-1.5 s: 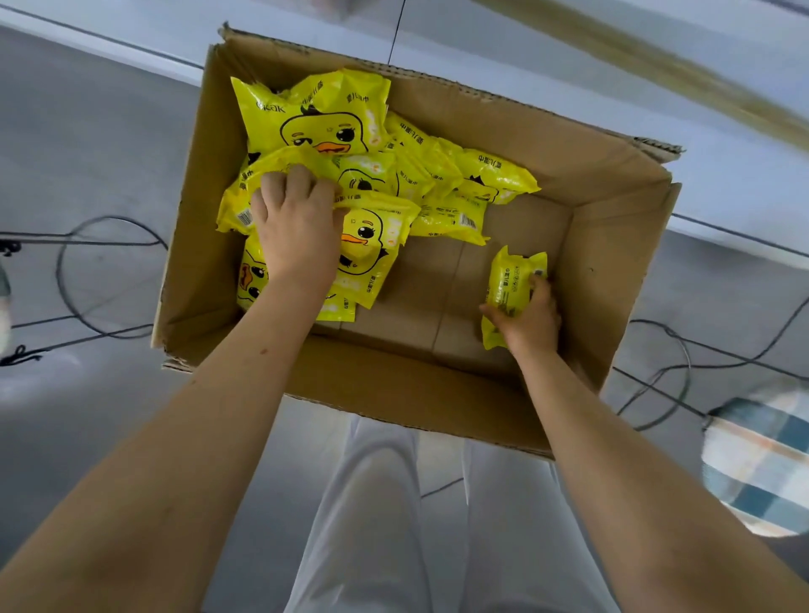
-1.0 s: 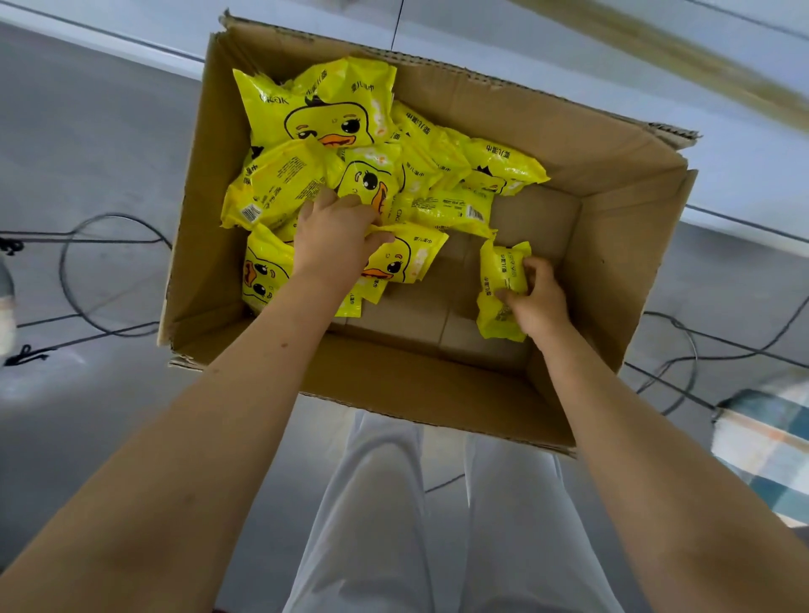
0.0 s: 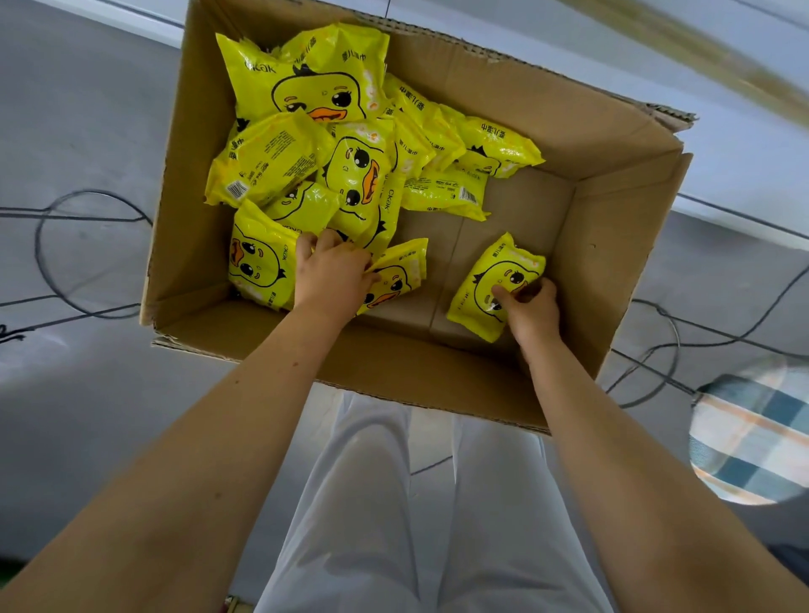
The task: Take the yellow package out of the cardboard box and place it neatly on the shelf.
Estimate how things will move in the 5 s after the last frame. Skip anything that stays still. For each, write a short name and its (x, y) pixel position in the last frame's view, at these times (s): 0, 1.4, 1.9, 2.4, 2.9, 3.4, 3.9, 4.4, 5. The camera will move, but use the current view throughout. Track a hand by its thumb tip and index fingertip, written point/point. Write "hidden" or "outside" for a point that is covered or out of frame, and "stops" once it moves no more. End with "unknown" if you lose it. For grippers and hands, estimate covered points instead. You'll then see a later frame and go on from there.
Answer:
yellow duck-print package: (497, 287) (474, 311) (561, 380) outside hidden hidden hidden hidden hidden
yellow duck-print package: (392, 274) (404, 303) (440, 399) hidden hidden hidden hidden hidden hidden
left hand: (376, 271)/(361, 268) (383, 299)/(378, 291) (436, 359)/(410, 342) outside unknown
right hand: (493, 286)/(535, 277) (493, 318)/(492, 293) (578, 392)/(596, 347) outside unknown

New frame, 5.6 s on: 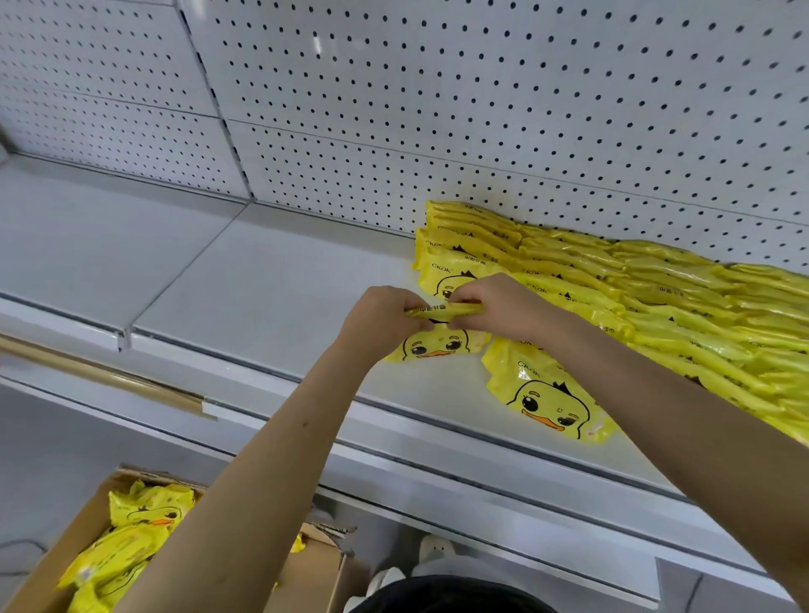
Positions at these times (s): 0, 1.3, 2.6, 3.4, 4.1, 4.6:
yellow duck-print package: (436, 334) (457, 293) stops
yellow duck-print package: outside outside outside outside outside (94, 612)
left hand: (429, 322)/(429, 314) (430, 296)/(423, 257) (429, 417)/(414, 370) outside outside outside
right hand: (446, 327)/(444, 310) (494, 293)/(491, 268) (487, 417)/(483, 376) outside/(241, 561) outside/(158, 582) (168, 577)/(164, 552)

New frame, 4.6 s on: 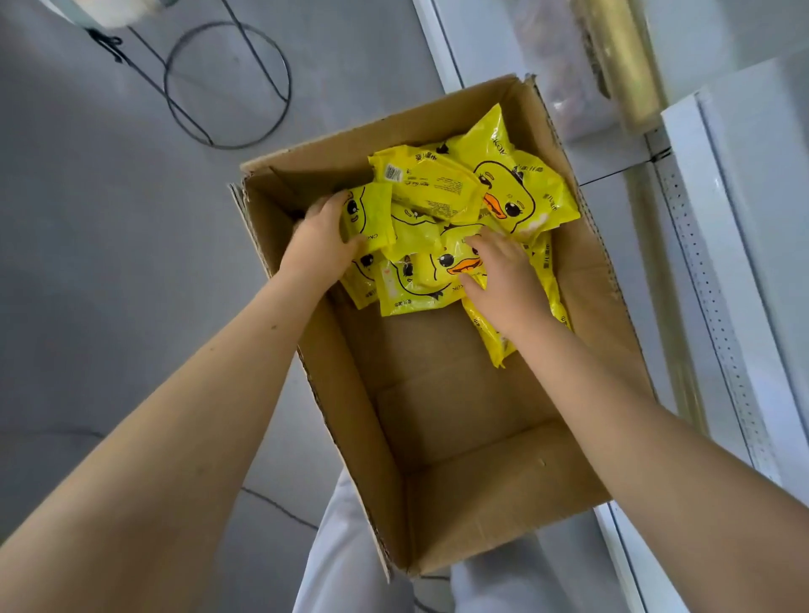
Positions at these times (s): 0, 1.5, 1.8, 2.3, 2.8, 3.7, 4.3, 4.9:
yellow duck-print package: (364, 217) (384, 257) (401, 305) (403, 348) (400, 362) (569, 536) outside hidden
yellow duck-print package: (458, 257) (436, 300) (460, 357) (473, 391) (487, 408) outside hidden hidden
left hand: (362, 234)/(342, 187) (398, 266)/(374, 229) (403, 289)/(376, 279) (389, 345)/(377, 318) (402, 343)/(392, 329) (627, 565)/(554, 492) unknown
right hand: (461, 274)/(468, 240) (450, 318)/(472, 293) (462, 367)/(485, 356) (470, 384)/(483, 387) (486, 402)/(496, 394) outside unknown

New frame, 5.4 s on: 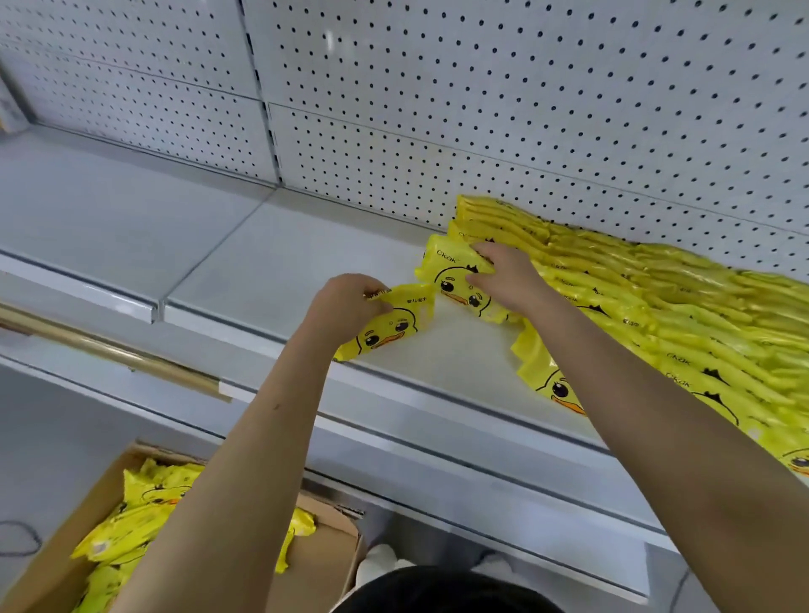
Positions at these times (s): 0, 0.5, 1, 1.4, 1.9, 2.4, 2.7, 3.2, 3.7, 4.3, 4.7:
yellow duck-print package: (389, 321) (403, 321) (422, 324) (457, 327) (474, 312) (478, 314) (469, 306) stops
yellow duck-print package: (463, 281) (480, 292) (477, 284) (477, 284) hidden hidden hidden hidden hidden hidden hidden
left hand: (390, 300)/(386, 291) (407, 300)/(405, 288) (426, 307)/(428, 295) (443, 319)/(447, 303) (453, 289)/(451, 276) (458, 297)/(455, 262) (466, 305)/(462, 266) (566, 371)/(559, 336) (547, 481)/(528, 433) outside outside
right hand: (464, 277)/(460, 255) (486, 292)/(488, 261) (471, 316)/(476, 269) (493, 323)/(498, 311) (505, 312)/(515, 296) (504, 320)/(518, 294) (520, 325)/(539, 290) (639, 386)/(646, 339) (623, 478)/(611, 421) outside outside

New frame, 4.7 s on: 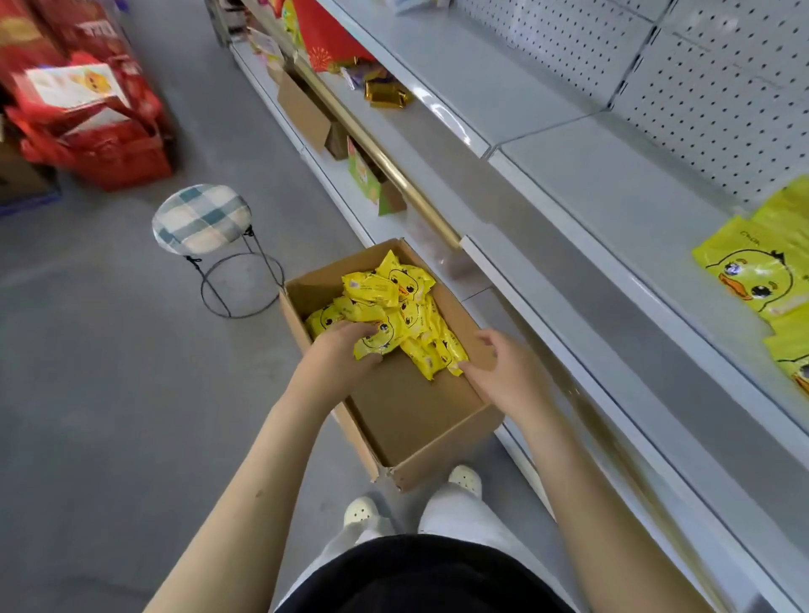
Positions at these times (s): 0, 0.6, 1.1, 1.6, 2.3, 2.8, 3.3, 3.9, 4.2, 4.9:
yellow duck-print package: (379, 335) (379, 335) (379, 335) (381, 338) (392, 366) (393, 385) (387, 385) (396, 363) (461, 383) (638, 378)
yellow duck-print package: (449, 350) (449, 350) (449, 350) (444, 348) (451, 387) (450, 388) (447, 389) (463, 377) (540, 395) (756, 421)
left hand: (378, 353)/(377, 326) (386, 332)/(381, 313) (383, 339)/(370, 326) (373, 345)/(362, 330) (384, 364)/(393, 350) (377, 386)/(382, 362) (378, 383)/(374, 376) (388, 362)/(382, 365) (454, 384)/(450, 383) (631, 370)/(625, 366)
right hand: (457, 359)/(470, 334) (463, 353)/(471, 336) (445, 361)/(462, 344) (438, 353)/(456, 342) (448, 387)/(460, 390) (443, 388)/(457, 391) (441, 387)/(458, 390) (457, 378)/(468, 373) (535, 403)/(543, 393) (756, 435)/(765, 422)

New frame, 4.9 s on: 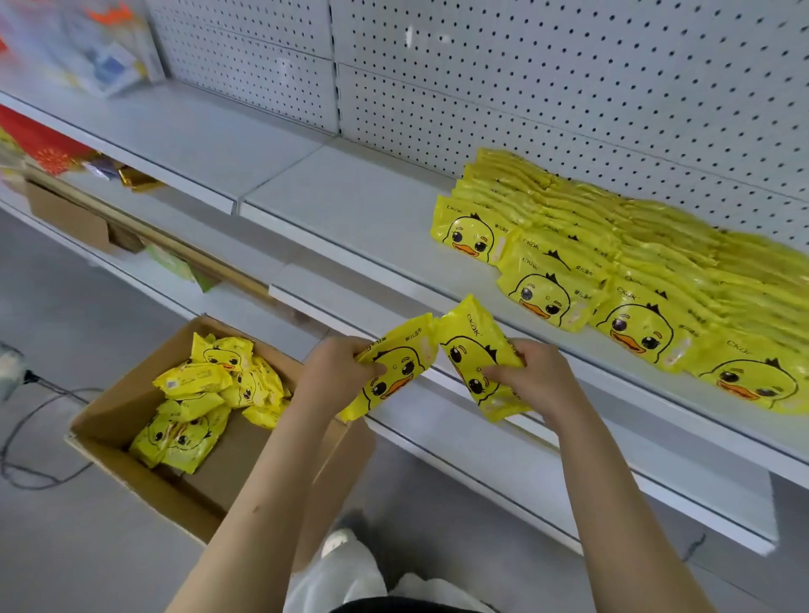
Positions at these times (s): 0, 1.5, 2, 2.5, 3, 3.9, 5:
yellow duck-print package: (392, 367) (413, 261) (460, 252) stops
yellow duck-print package: (480, 359) (462, 229) (470, 213) (470, 213) (470, 213) hidden hidden
left hand: (381, 363)/(378, 361) (404, 252)/(410, 248) (449, 237)/(458, 221) (434, 263)/(444, 220) (446, 257)/(451, 198) (461, 307)/(465, 259) (230, 445)/(227, 413)
right hand: (483, 371)/(483, 357) (479, 233)/(486, 213) (473, 250)/(484, 226) (472, 268)/(486, 229) (482, 261)/(496, 227) (512, 315)/(523, 280) (307, 418)/(298, 385)

